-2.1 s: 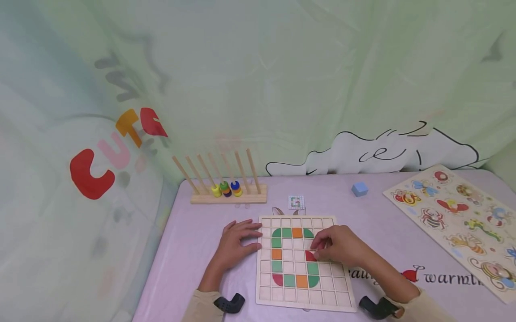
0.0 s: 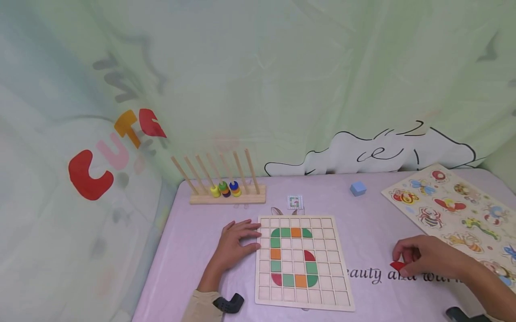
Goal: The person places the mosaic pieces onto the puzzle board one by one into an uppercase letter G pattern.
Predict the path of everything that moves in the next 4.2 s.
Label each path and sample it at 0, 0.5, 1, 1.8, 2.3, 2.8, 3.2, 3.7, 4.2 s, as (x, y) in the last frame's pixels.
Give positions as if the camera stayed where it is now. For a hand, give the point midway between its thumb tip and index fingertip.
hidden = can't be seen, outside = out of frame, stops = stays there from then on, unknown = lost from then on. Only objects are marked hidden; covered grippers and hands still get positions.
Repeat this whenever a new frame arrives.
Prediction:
red quarter-circle mosaic piece: (397, 266) (397, 265) (377, 262) (332, 249) (308, 253) (298, 256) (299, 256) (298, 256) hidden
right hand: (406, 264) (407, 265) (386, 260) (339, 249) (319, 248) (311, 250) stops

